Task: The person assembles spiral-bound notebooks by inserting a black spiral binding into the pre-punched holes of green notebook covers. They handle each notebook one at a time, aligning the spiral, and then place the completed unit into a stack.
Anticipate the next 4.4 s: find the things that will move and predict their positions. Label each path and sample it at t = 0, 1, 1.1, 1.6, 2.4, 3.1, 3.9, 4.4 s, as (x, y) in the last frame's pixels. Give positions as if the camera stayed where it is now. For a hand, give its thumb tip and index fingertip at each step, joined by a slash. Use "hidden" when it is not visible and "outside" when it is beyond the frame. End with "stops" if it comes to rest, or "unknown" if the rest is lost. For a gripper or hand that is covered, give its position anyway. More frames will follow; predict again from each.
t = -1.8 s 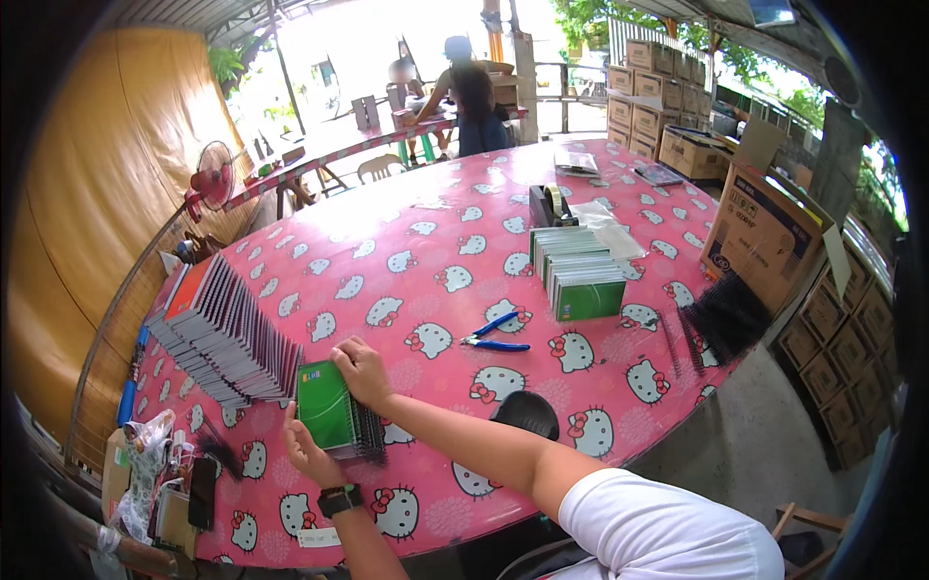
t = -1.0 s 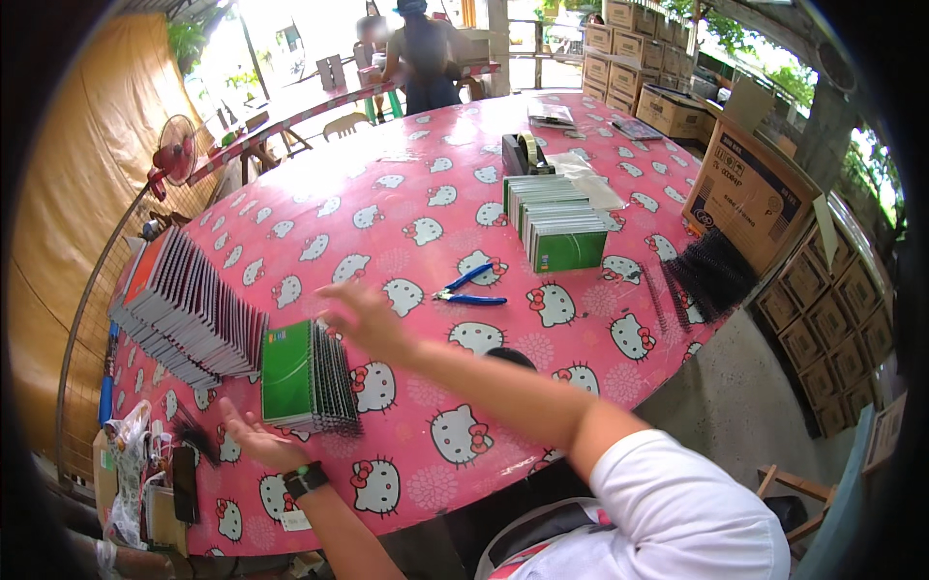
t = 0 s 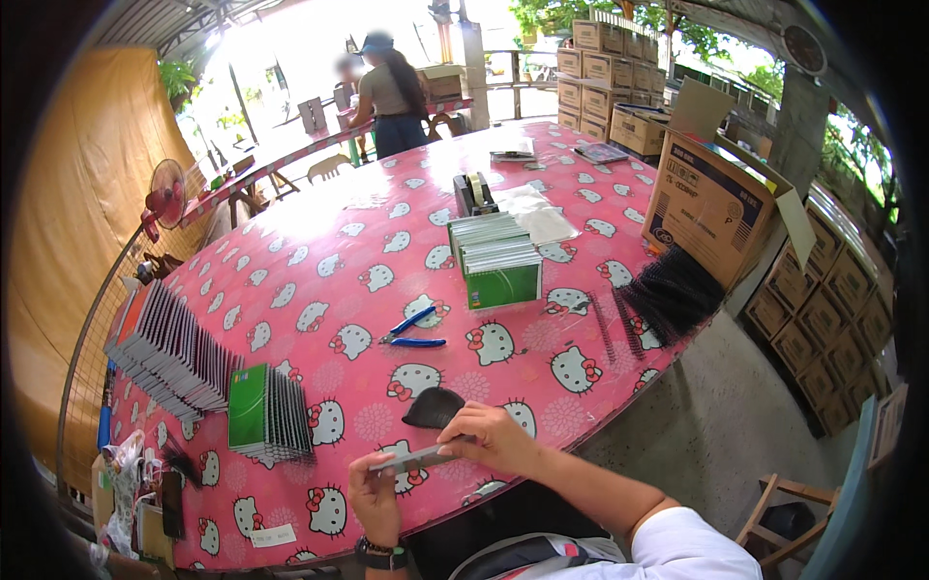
green notebook: (412, 461) (416, 440) (410, 430) (409, 427) (416, 431) stops
black curved rubber pad: (433, 407) (433, 407) (433, 407) (433, 407) (433, 407) (433, 407) (486, 387) (472, 387)
black spiral coil: hidden (571, 315) (533, 341) (490, 428) (495, 434) (488, 446) stops
left hand: (392, 467)/(377, 453) (436, 450)/(451, 431) (435, 439)/(447, 427) (444, 439)/(441, 428) (449, 444)/(449, 436) (467, 464)/(457, 445) stops
right hand: (444, 449)/(443, 438) (580, 314)/(570, 290) (549, 345)/(534, 324) (482, 435)/(465, 418) (481, 446)/(469, 432) (480, 417)/(467, 393) (501, 395)/(515, 380) (487, 413)/(482, 367)

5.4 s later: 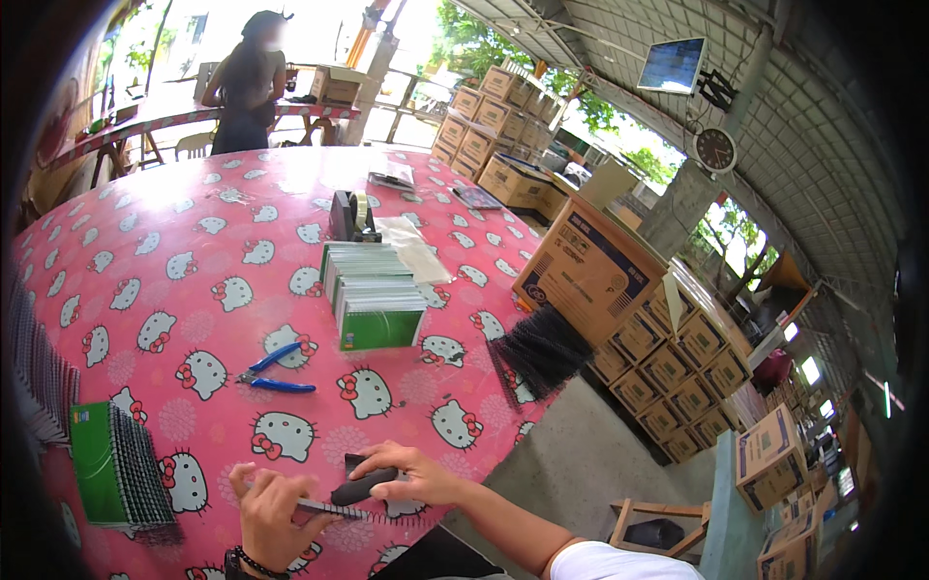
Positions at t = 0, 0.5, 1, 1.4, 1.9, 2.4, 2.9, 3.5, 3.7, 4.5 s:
green notebook: (314, 509) (311, 499) (322, 501) (325, 500) (334, 500) (326, 497) (332, 512) (327, 509) (327, 508) (336, 519)
black curved rubber pad: (363, 481) (358, 482) (348, 476) (325, 471) (357, 422) (351, 427) stops
black spiral coil: (363, 515) (364, 515) (360, 509) (341, 504) (322, 488) (314, 475) (317, 480) (321, 486) (326, 487) (329, 486)
left hand: (325, 515)/(303, 486) (313, 505)/(282, 478) (313, 503)/(286, 480) (316, 505)/(287, 479) (308, 498)/(293, 483) (294, 482)/(290, 470) (302, 488)/(296, 482) (300, 491)/(294, 487) (302, 490)/(295, 489) (298, 487)/(289, 468)
right hand: (379, 498)/(354, 481) (377, 505)/(351, 482) (364, 492)/(336, 473) (339, 491)/(317, 466) (335, 487)/(328, 440) (323, 484)/(313, 461) (305, 494)/(305, 474) (301, 501)/(311, 477) (301, 501)/(310, 479) (336, 509)/(318, 462)

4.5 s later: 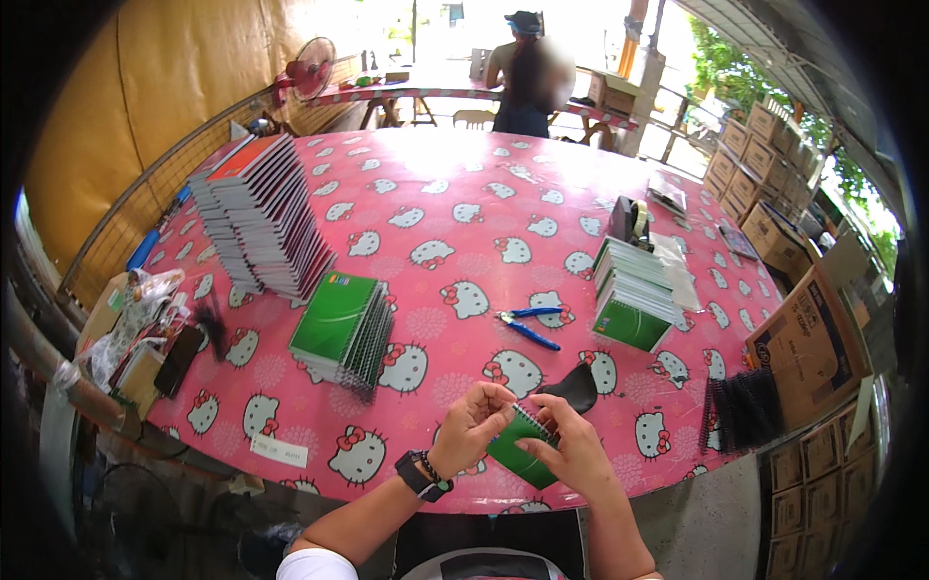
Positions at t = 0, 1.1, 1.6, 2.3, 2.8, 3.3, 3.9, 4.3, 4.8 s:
green notebook: (523, 447) (320, 304) (343, 310) (334, 314) stops
green notebook: (630, 326) (630, 326) (630, 326) (622, 319) (529, 453) (535, 453) (538, 460) (542, 455) (537, 449)
black curved rubber pad: (572, 390) (572, 390) (552, 365) stops
black spiral coil: (533, 422) (345, 309) (363, 315) stops
black spiral coil: hidden hidden hidden hidden hidden hidden hidden (728, 386) (604, 448)
left hand: (508, 410)/(510, 393) (282, 327)/(281, 318) (362, 347)/(327, 307) (410, 394)/(390, 364) (510, 455)/(505, 433) (509, 469)/(530, 443) (518, 462)/(539, 454) (533, 457)/(546, 446) (537, 450)/(548, 436)
right hand: (524, 443)/(536, 400) (571, 412)/(590, 376) (545, 398)/(555, 363) (634, 301)/(638, 299) (553, 445)/(555, 435) (548, 436)/(553, 426) (698, 390)/(702, 390) (725, 389)/(733, 379) (598, 447)/(594, 431)

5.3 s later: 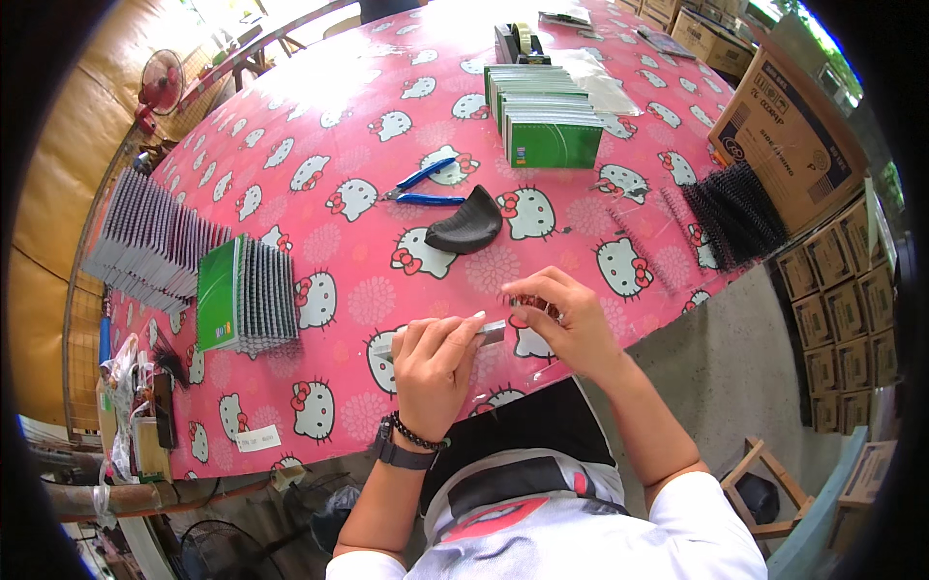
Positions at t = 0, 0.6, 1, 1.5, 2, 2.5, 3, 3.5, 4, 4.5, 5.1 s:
green notebook: (450, 338) (434, 347) (436, 358) (440, 354) (436, 364) (457, 361) (464, 355) (469, 347) (435, 332) (429, 338) (394, 354)
black curved rubber pad: (466, 223) (466, 223) (461, 231) (519, 288) (503, 340) (470, 339) (459, 340) (440, 296) (376, 289) stops
black spiral coil: (534, 303) (523, 343) (552, 346) (531, 363) (532, 374) (546, 371) (501, 365) (475, 340) (454, 318) (451, 324) (399, 336)
left hand: (477, 337)/(478, 316) (504, 350)/(495, 326) (510, 359)/(494, 340) (486, 359)/(468, 343) (478, 372)/(459, 345) (456, 360)/(427, 337) (459, 357)/(432, 339) (461, 348)/(433, 328) (443, 323)/(430, 314) (444, 335)/(431, 322) (404, 330)/(392, 325)
right hand: (518, 311)/(508, 290) (515, 332)/(496, 300) (460, 262)/(469, 199) (537, 319)/(506, 292) (518, 369)/(489, 340) (509, 346)/(475, 334) (496, 343)/(474, 326) (474, 318)/(464, 263) (440, 334)/(442, 302) (430, 347)/(445, 314) (420, 357)/(408, 302)

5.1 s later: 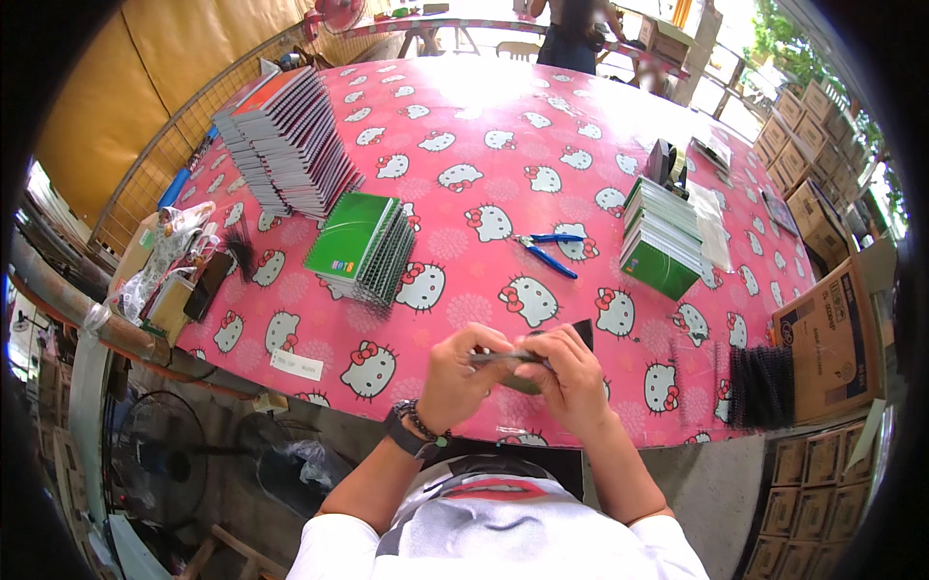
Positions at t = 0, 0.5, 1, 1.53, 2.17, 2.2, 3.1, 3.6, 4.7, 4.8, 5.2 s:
green notebook: (511, 367) (372, 232) (378, 228) (366, 235) (357, 227) stops
green notebook: (659, 271) (659, 271) (659, 271) (659, 271) (656, 269) (656, 265) (545, 359) (532, 361) (514, 368) stops
black curved rubber pad: (578, 335) (534, 335) (544, 310) (544, 310) (544, 310) (544, 310) (544, 310) (544, 310) (544, 310) (544, 310) (534, 310)
black spiral coil: (520, 357) (397, 235) (414, 233) (391, 250) (384, 234) stops
black spiral coil: hidden hidden hidden hidden hidden hidden (658, 343) (600, 363) (581, 386) (576, 394) (579, 400)
left hand: (510, 352)/(500, 343) (394, 191)/(392, 181) (327, 234)/(335, 217) (317, 245)/(333, 231) (293, 288)/(293, 272) (309, 285)/(308, 268) (509, 358)/(543, 341) (497, 366)/(530, 346) (557, 397)/(560, 381) (558, 396)/(564, 378) (556, 396)/(563, 373)
right hand: (512, 377)/(527, 335) (532, 358)/(530, 311) (412, 183)/(410, 183) (400, 199)/(399, 197) (669, 261)/(674, 250) (671, 260)/(676, 249) (645, 345)/(656, 331) (588, 372)/(587, 354) (569, 392)/(568, 378) (570, 395)/(576, 393) (530, 339)/(539, 291)

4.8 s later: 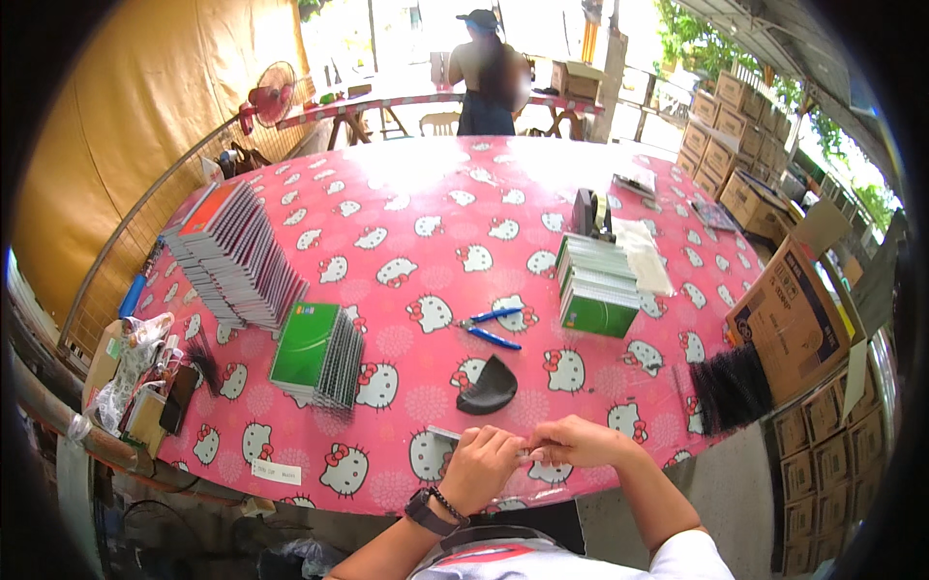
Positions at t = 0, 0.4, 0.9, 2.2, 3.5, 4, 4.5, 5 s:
green notebook: (473, 444) (471, 440) (476, 442) (485, 442) (495, 442) (472, 440) (299, 335) (296, 345)
green notebook: (598, 316) (598, 316) (598, 316) (598, 316) (598, 316) (598, 316) (588, 314) (580, 325)
black curved rubber pad: (488, 387) (482, 387) (534, 404) (521, 417) (491, 402) stops
black spiral coil: (540, 454) (543, 459) (553, 469) (537, 464) (513, 430) (480, 430) (326, 338) (320, 343)
left hand: (523, 461)/(523, 444) (521, 460)/(522, 439) (515, 465)/(516, 445) (487, 447)/(462, 416) (491, 437)/(484, 428) (483, 439)/(470, 429) (280, 349)/(260, 341) (282, 361)/(261, 344)
right hand: (534, 457)/(540, 453) (487, 414)/(485, 368) (542, 416)/(532, 402) (533, 434)/(514, 427) (490, 436)/(505, 423) (480, 440)/(477, 421) (593, 306)/(595, 289) (597, 320)/(599, 311)

